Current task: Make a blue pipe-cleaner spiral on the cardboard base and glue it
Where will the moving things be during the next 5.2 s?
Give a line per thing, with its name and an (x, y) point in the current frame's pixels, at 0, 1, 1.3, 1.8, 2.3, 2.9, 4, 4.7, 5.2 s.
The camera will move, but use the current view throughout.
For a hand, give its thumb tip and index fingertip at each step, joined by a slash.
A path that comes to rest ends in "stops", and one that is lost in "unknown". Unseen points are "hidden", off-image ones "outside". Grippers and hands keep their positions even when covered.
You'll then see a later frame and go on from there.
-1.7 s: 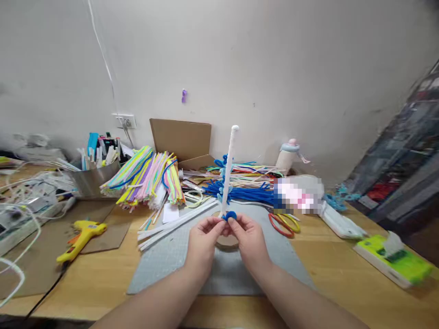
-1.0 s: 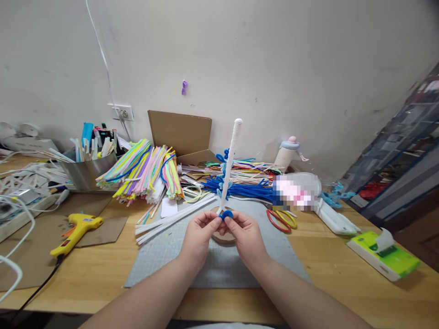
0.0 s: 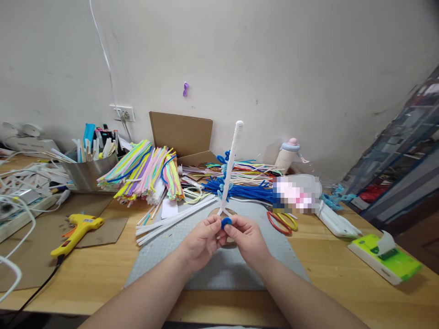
red and yellow handled scissors: (281, 219) (281, 219) (281, 219) (281, 219) (281, 219) (273, 234) (64, 231) outside hidden
left hand: (223, 221)/(226, 224) (222, 224)/(232, 219) (223, 224)/(230, 224) (226, 222)/(233, 223) (223, 215)/(227, 215) (221, 216)/(225, 217) unknown
right hand: (224, 226)/(222, 230) (222, 227)/(221, 234) (222, 228)/(220, 234) (223, 227)/(221, 233) (221, 232)/(226, 239) (268, 230)/(266, 226) (121, 245)/(119, 238) (34, 214)/(18, 208) (48, 146)/(1, 158)

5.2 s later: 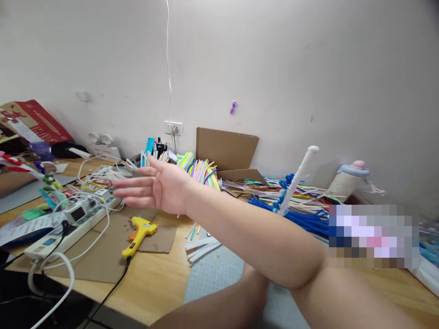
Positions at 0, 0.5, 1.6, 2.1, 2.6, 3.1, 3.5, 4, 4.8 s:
blue pipe-cleaner spiral: hidden (278, 241) (289, 246) (289, 248) (287, 248) (286, 248) (288, 248) (295, 253) (294, 254)
right hand: (150, 162)/(127, 172) (294, 238)/(288, 249) (290, 249)/(284, 251) (291, 252)/(284, 250) (289, 251)/(280, 247) (292, 250)/(285, 254) (294, 251)/(281, 249) (293, 256)/(290, 261) (292, 257)/(288, 262)

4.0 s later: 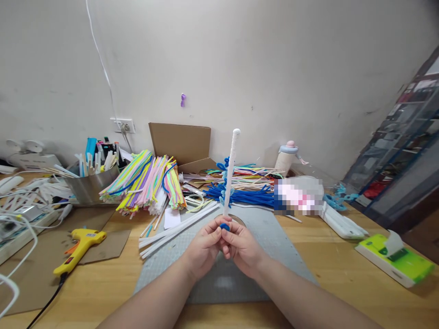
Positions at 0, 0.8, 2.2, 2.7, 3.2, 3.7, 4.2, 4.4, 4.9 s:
left hand: (226, 230)/(232, 222) (225, 230)/(230, 225) (223, 223)/(220, 227) (224, 223)/(222, 227) (224, 224)/(220, 229) (219, 221)/(218, 226) (221, 222)/(219, 224) stops
right hand: (221, 230)/(222, 235) (220, 232)/(222, 236) (222, 222)/(223, 224) (223, 222)/(225, 226) (220, 224)/(221, 229) (221, 221)/(221, 224) (220, 225)/(222, 229) (227, 217)/(222, 226) (222, 223)/(223, 226)

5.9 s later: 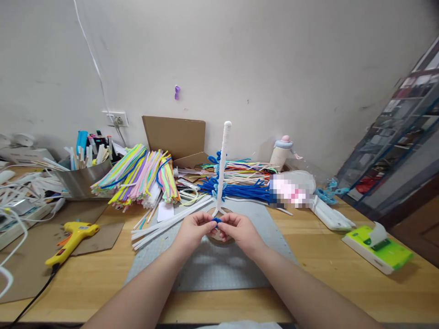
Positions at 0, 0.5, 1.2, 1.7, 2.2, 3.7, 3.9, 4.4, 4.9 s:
blue pipe-cleaner spiral: (217, 220) (217, 222) (224, 214) (219, 216) (218, 222) (214, 225) (216, 225) stops
yellow hot glue gun: (74, 238) (74, 238) (82, 230) (80, 227) (183, 245) stops
left hand: (220, 223)/(215, 223) (220, 224)/(214, 226) (102, 223)/(89, 225) (93, 238)/(87, 234) (187, 248)/(196, 252) (188, 244)/(187, 263) (189, 242)/(187, 264) (188, 242)/(192, 265) (186, 244)/(191, 262)
right hand: (217, 224)/(218, 225) (215, 227)/(216, 224) (225, 212)/(226, 216) (222, 216)/(222, 217) (219, 219)/(222, 224) (218, 225)/(219, 224) (219, 224)/(216, 218) (220, 232)/(214, 221) (220, 231)/(216, 221)

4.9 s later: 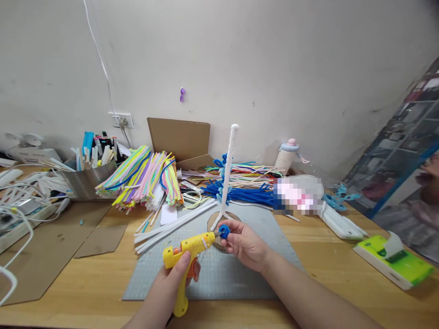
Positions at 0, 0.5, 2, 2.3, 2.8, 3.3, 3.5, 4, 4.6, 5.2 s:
yellow hot glue gun: (187, 250) (185, 250) (82, 232) (78, 238) stops
left hand: (192, 250)/(196, 269) (189, 252)/(190, 272) (107, 224)/(90, 219) (198, 238)/(199, 229) (209, 223)/(215, 221) (223, 232)/(224, 226) (226, 230)/(227, 226) (217, 224)/(216, 214) (219, 231)/(219, 226) (220, 232)/(222, 230)
right hand: (227, 237)/(222, 226) (223, 241)/(218, 230) (228, 234)/(224, 230) (226, 234)/(225, 231) (225, 232)/(227, 230) (238, 220)/(234, 218) (237, 220)/(234, 218) (240, 218)/(235, 214) (234, 224)/(233, 217) (234, 225)/(225, 224)

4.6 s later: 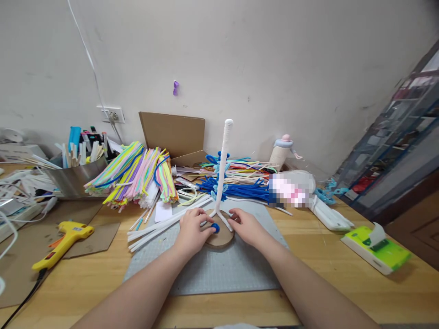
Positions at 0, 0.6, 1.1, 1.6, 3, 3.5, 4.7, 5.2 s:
left hand: (214, 227)/(214, 222) (215, 229)/(216, 227) (213, 230)/(218, 232) (205, 233)/(216, 232) (203, 232)/(214, 232) (204, 233)/(213, 232) (209, 248)/(202, 204) (213, 249)/(206, 211)
right hand: (229, 220)/(227, 213) (229, 221)/(220, 220) (226, 226)/(216, 226) (219, 234)/(218, 236) (229, 238)/(220, 236) (220, 238)/(214, 238) (230, 239)/(226, 200) (218, 229)/(214, 229)

